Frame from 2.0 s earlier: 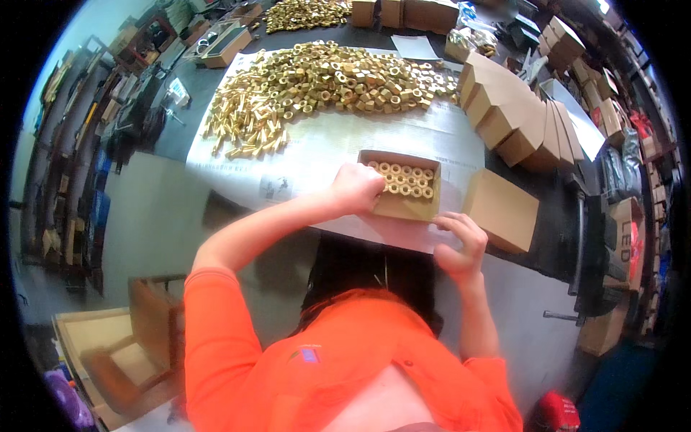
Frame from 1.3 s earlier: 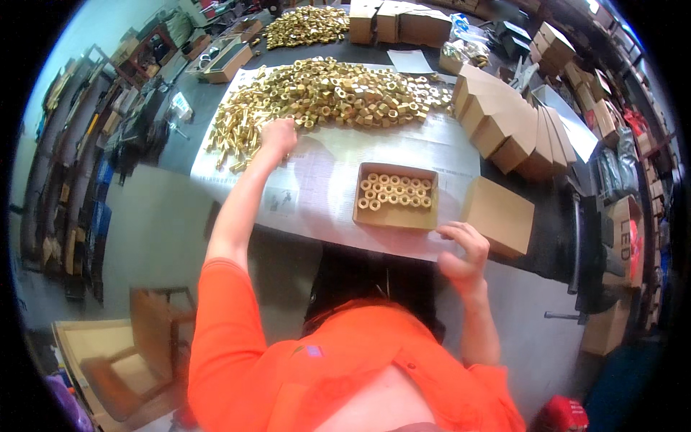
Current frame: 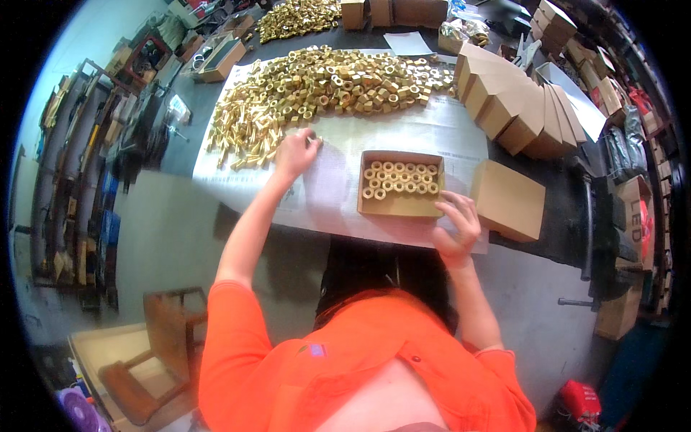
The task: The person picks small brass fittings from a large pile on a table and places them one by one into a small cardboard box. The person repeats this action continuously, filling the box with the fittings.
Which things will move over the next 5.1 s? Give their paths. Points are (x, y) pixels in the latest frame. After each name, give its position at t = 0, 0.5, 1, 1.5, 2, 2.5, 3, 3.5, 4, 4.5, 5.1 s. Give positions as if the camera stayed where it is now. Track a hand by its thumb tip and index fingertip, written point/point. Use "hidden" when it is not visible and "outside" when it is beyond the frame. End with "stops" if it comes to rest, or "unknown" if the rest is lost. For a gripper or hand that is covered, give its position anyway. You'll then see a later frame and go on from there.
brass hex nut: (313, 140) (333, 147) (390, 191) stops
brass hex nut: hidden hidden hidden hidden hidden hidden (306, 115) (308, 132) (352, 140) (375, 165) (402, 196)
left hand: (317, 140)/(313, 138) (333, 151)/(329, 149) (384, 200)/(380, 194) (384, 201)/(382, 195) (372, 151)/(371, 142) (313, 117)/(300, 110) (311, 120)/(301, 108) (313, 135)/(302, 133) (349, 145)/(349, 139) (396, 202)/(394, 195) (355, 130)/(350, 127)
right hand: (443, 222)/(441, 204) (509, 175)/(506, 164) stops

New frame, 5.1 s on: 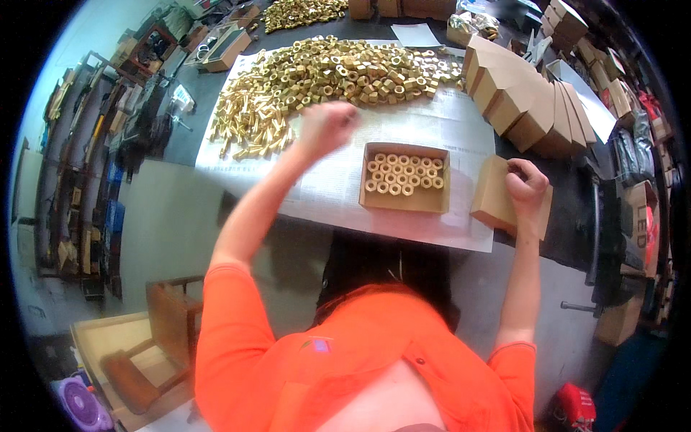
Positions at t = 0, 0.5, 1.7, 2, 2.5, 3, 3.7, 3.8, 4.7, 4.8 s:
brass hex nut: hidden hidden (386, 149) (421, 192) stops
brass hex nut: hidden hidden hidden hidden hidden hidden (412, 154) (421, 165) (425, 182) (426, 184)
left hand: (360, 122)/(354, 119) (306, 114)/(299, 111) (379, 154)/(382, 148) (410, 197)/(415, 190) (414, 197)/(416, 190) (298, 99)/(283, 98) (414, 164)/(407, 159) (420, 172)/(413, 165) (421, 199)/(425, 189) (423, 199)/(426, 189)

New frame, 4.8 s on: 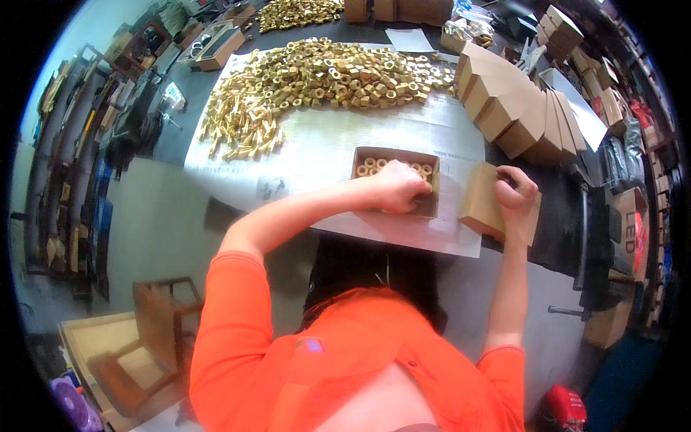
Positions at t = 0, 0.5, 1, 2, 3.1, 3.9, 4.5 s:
brass hex nut: hidden hidden (293, 114) (353, 139) (424, 208) stops
left hand: (413, 204)/(417, 194) (284, 111)/(282, 107) (292, 117)/(290, 108) (349, 148)/(350, 140) (403, 143)/(408, 138) (364, 113)/(362, 101) (352, 128)/(349, 120)

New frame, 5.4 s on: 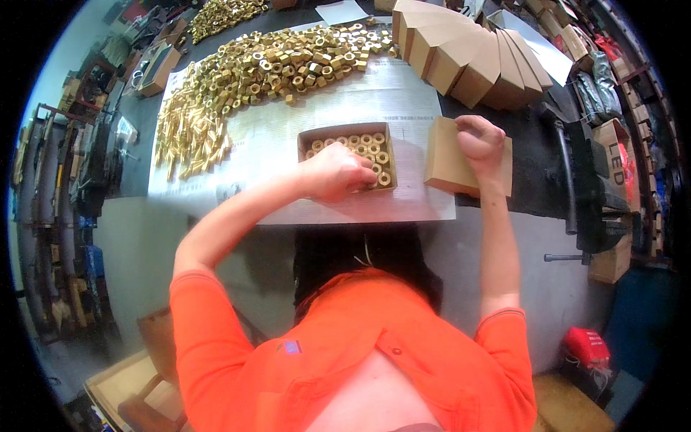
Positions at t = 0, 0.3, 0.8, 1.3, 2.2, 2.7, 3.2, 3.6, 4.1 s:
brass hex nut: hidden hidden hidden hidden (282, 108) (359, 183) stops
left hand: (359, 188)/(366, 183) (362, 189)/(367, 184) (362, 186)/(369, 181) (295, 106)/(289, 93) (285, 119)/(284, 110) (341, 186)/(352, 182) (347, 186)/(354, 181) (300, 94)/(298, 84) (297, 86)/(293, 82)

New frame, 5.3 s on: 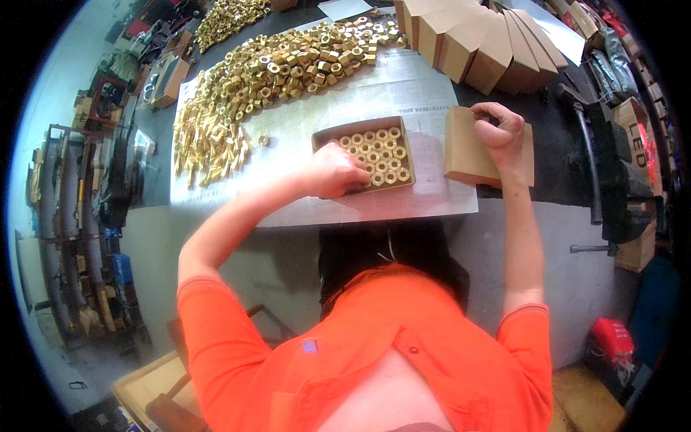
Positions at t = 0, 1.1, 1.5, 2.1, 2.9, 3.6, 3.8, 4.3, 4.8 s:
brass hex nut: (265, 141) (259, 143) (346, 173) (353, 184) stops
brass hex nut: hidden hidden hidden hidden hidden (295, 98) (300, 113) (319, 145) (328, 160)
left hand: (358, 188)/(358, 182) (277, 146)/(268, 146) (338, 181)/(344, 174) (346, 189)/(345, 183) (314, 97)/(312, 84) (300, 101)/(291, 106) (304, 118)/(295, 115) (313, 154)/(315, 148) (328, 189)/(325, 185)

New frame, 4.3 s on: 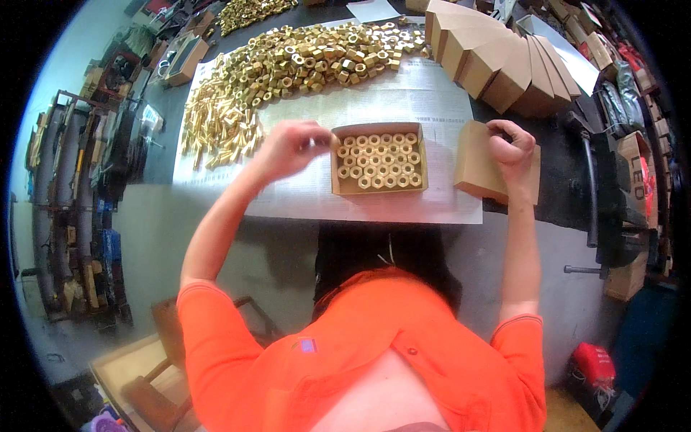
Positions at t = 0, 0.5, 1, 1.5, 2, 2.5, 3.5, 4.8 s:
brass hex nut: (334, 141) (339, 156) (345, 171) (350, 186) stops
brass hex nut: hidden hidden hidden hidden (308, 88) (305, 115) (369, 141) hidden
left hand: (328, 149)/(330, 143) (337, 185)/(335, 182) (339, 185)/(339, 182) (334, 112)/(337, 106) (311, 96)/(306, 95) (302, 107)/(301, 114) (362, 146)/(363, 139) (312, 103)/(306, 99)
right hand: (497, 136)/(492, 124) (497, 135)/(491, 123) (496, 136)/(491, 124) (498, 137)/(493, 125) (499, 136)/(492, 125) (498, 136)/(492, 126) (498, 136)/(492, 124) (383, 31)/(385, 20)

